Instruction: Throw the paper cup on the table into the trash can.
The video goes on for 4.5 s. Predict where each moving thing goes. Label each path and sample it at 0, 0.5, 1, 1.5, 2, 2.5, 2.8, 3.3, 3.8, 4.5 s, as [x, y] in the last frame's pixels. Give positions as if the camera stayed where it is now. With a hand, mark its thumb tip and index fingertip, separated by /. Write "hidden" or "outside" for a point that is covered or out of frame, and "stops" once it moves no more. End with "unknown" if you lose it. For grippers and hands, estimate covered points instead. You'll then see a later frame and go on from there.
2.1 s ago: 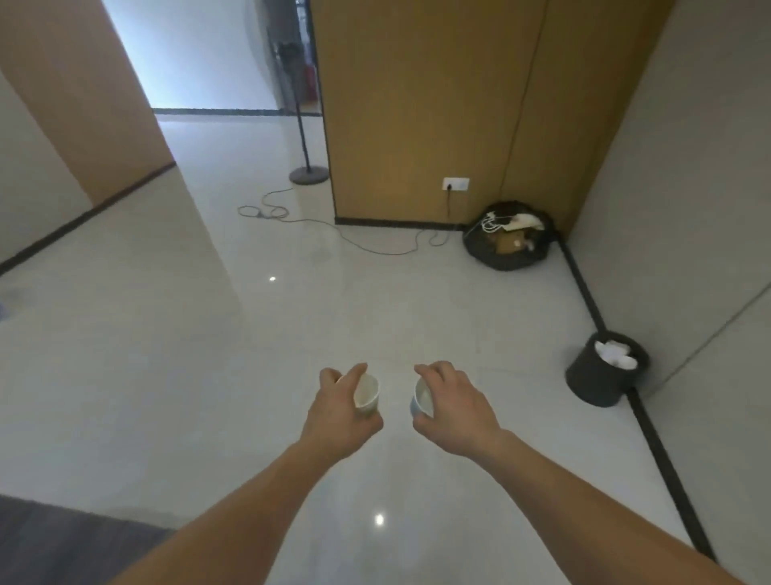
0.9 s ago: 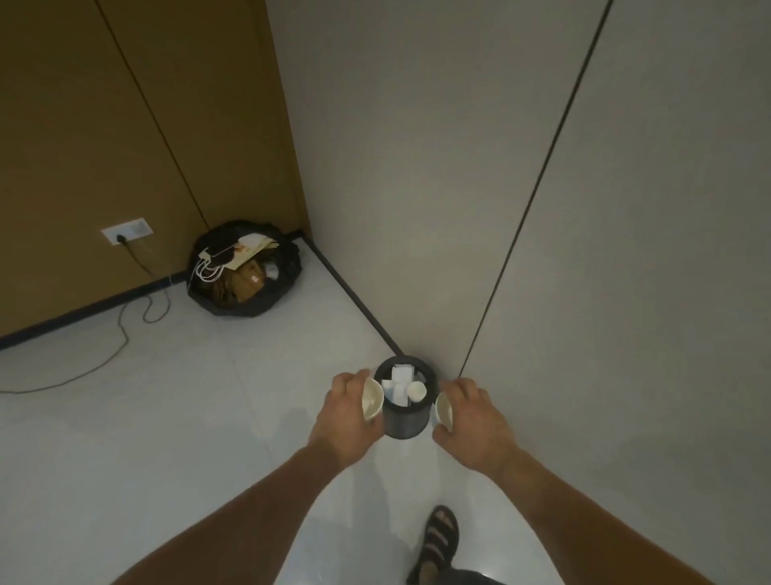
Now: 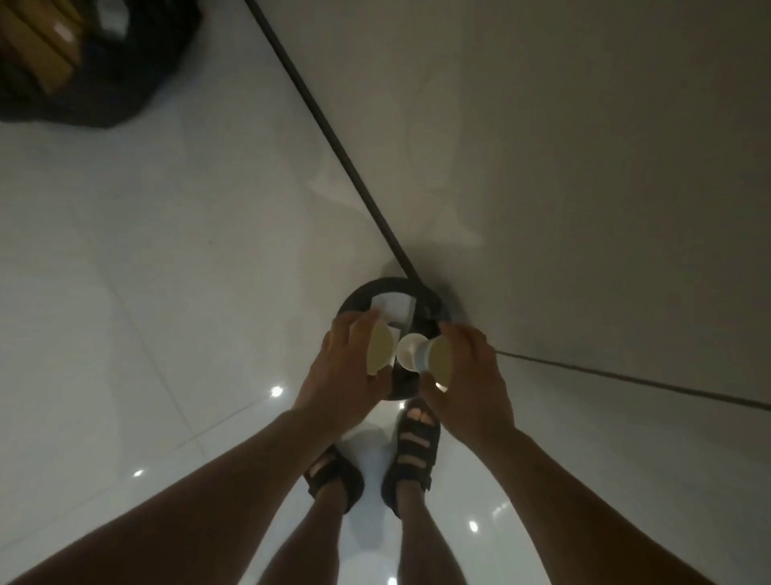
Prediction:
white and blue paper cup: [434, 358] [408, 352] [409, 355] [409, 355] hidden hidden hidden hidden hidden hidden
left hand: [396, 368]/[378, 311] [389, 380]/[384, 337] [400, 376]/[380, 333] [337, 419]/[285, 344] unknown
right hand: [417, 375]/[440, 325] [400, 366]/[409, 331] [399, 376]/[415, 330] [367, 425]/[388, 339] unknown

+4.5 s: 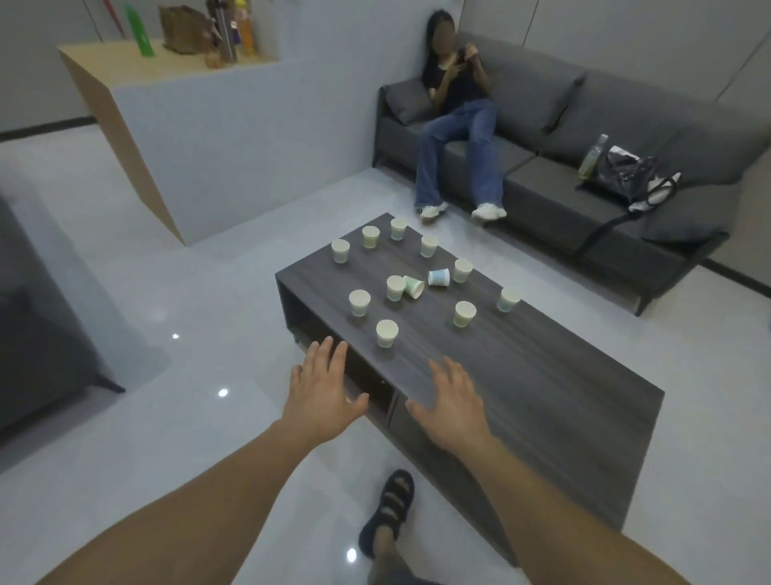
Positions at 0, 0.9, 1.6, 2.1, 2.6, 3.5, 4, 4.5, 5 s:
white paper cup: [387, 333] [387, 333] [346, 317] [315, 314] [357, 260] [491, 447] outside hidden hidden
white and blue paper cup: [359, 303] [359, 303] [359, 303] [356, 306] [384, 267] [453, 537] outside hidden hidden
left hand: [368, 390]/[340, 339] [352, 325]/[345, 302] [344, 316]/[348, 301] [319, 315]/[316, 295] [354, 264]/[358, 238] [460, 443]/[522, 425] outside unknown
right hand: [409, 395]/[435, 356] [373, 323]/[389, 304] [339, 297]/[354, 293] [350, 308]/[356, 293] [377, 266]/[392, 250] [438, 510]/[500, 545] outside unknown

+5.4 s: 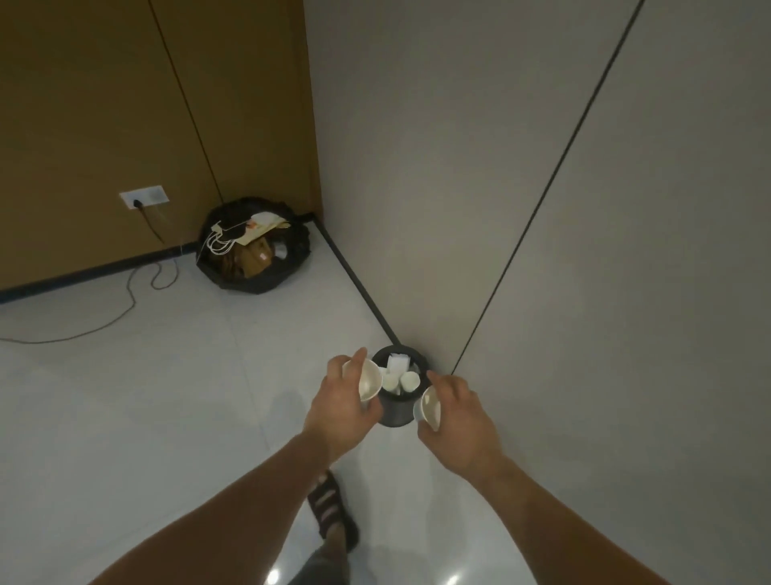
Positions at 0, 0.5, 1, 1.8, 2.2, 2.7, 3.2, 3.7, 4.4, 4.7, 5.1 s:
white paper cup: [367, 380] [380, 317] [397, 371] [389, 370] [389, 370] hidden hidden hidden hidden hidden hidden
white and blue paper cup: [428, 409] [416, 327] [410, 368] [410, 380] [410, 380] [410, 380] hidden hidden hidden hidden hidden
left hand: [378, 399]/[362, 348] [390, 321]/[378, 296] [404, 375]/[396, 356] [404, 374]/[389, 355] [377, 321]/[358, 306] [325, 303]/[293, 288] [220, 454]/[142, 467] unknown
right hand: [419, 422]/[430, 373] [407, 334]/[418, 311] [403, 373]/[412, 355] [401, 381]/[409, 359] [379, 327]/[387, 307] [337, 299]/[338, 270] [238, 428]/[211, 381] outside unknown

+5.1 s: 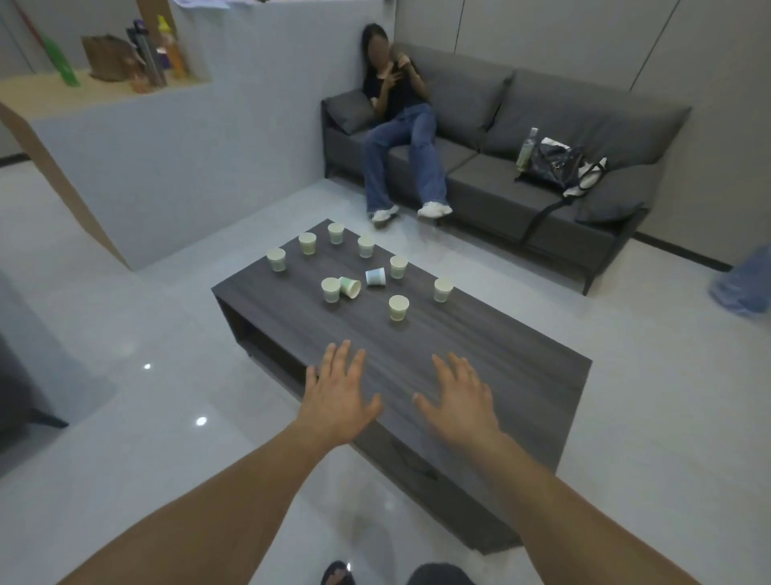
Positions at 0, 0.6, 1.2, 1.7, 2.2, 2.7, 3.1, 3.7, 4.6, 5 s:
white and green paper cup: [399, 308] [399, 308] [394, 307] [393, 300] [397, 291] [406, 275] [468, 327] outside hidden hidden
white and blue paper cup: [442, 289] [442, 289] [442, 289] [442, 289] [419, 310] [424, 305] [476, 381] outside hidden hidden
left hand: [380, 391]/[358, 343] [363, 289]/[354, 261] [383, 312]/[377, 291] [393, 308]/[392, 286] [395, 301]/[396, 275] [396, 282]/[412, 259] [452, 334]/[487, 310] outside unknown
right hand: [415, 390]/[437, 352] [387, 293]/[402, 274] [388, 309]/[397, 295] [420, 278]/[433, 265] [414, 307]/[423, 299] [416, 301]/[436, 293] [464, 371]/[502, 370] outside unknown

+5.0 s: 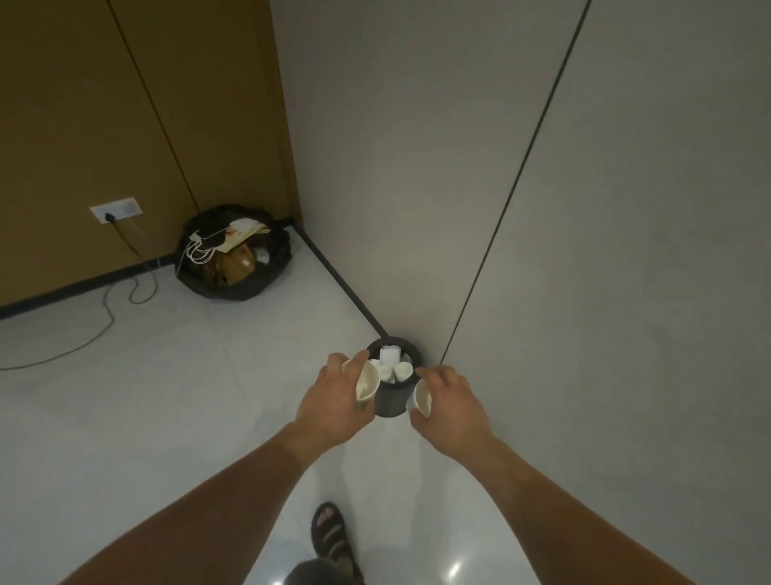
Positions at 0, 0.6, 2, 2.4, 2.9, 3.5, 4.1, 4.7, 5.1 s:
white and green paper cup: [367, 381] [377, 305] [387, 369] [387, 369] hidden hidden hidden hidden hidden
white and blue paper cup: [420, 399] [414, 314] [403, 372] [403, 372] [403, 372] hidden hidden hidden hidden
left hand: [375, 403]/[364, 349] [384, 314]/[374, 287] [397, 361]/[380, 343] [354, 316]/[331, 300] [305, 310]/[261, 304] outside unknown
right hand: [412, 407]/[418, 367] [406, 318]/[413, 298] [394, 369]/[398, 346] [366, 317]/[367, 293] [325, 308]/[309, 277] [249, 558]/[170, 534] unknown

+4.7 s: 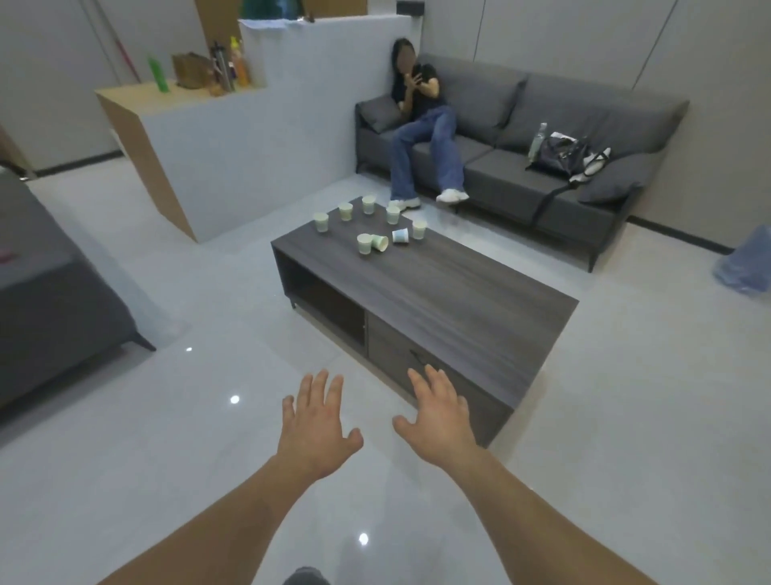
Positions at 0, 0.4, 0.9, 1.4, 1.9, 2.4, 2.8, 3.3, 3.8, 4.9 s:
white and blue paper cup: [364, 244] [364, 244] [364, 244] [364, 244] [364, 244] [358, 241] [352, 233] [351, 216] [354, 190] [481, 390]
green printed paper cup: [381, 242] [381, 242] [381, 242] [381, 242] [381, 242] [381, 242] [381, 239] [375, 242] [379, 215] [454, 478]
left hand: [359, 423]/[336, 371] [344, 319]/[327, 283] [341, 247]/[327, 219] [330, 212]/[321, 192] [331, 223]/[330, 209] [348, 244]/[347, 231] [354, 233]/[352, 223] [354, 217]/[351, 206] [349, 192]/[355, 179] [454, 386]/[510, 377]
right hand: [394, 412]/[414, 365] [373, 317]/[389, 284] [359, 245]/[370, 223] [347, 215]/[355, 199] [351, 232]/[359, 221] [354, 238]/[360, 231] [369, 230]/[381, 222] [369, 233]/[376, 224] [367, 204]/[382, 197] [437, 427]/[480, 460]

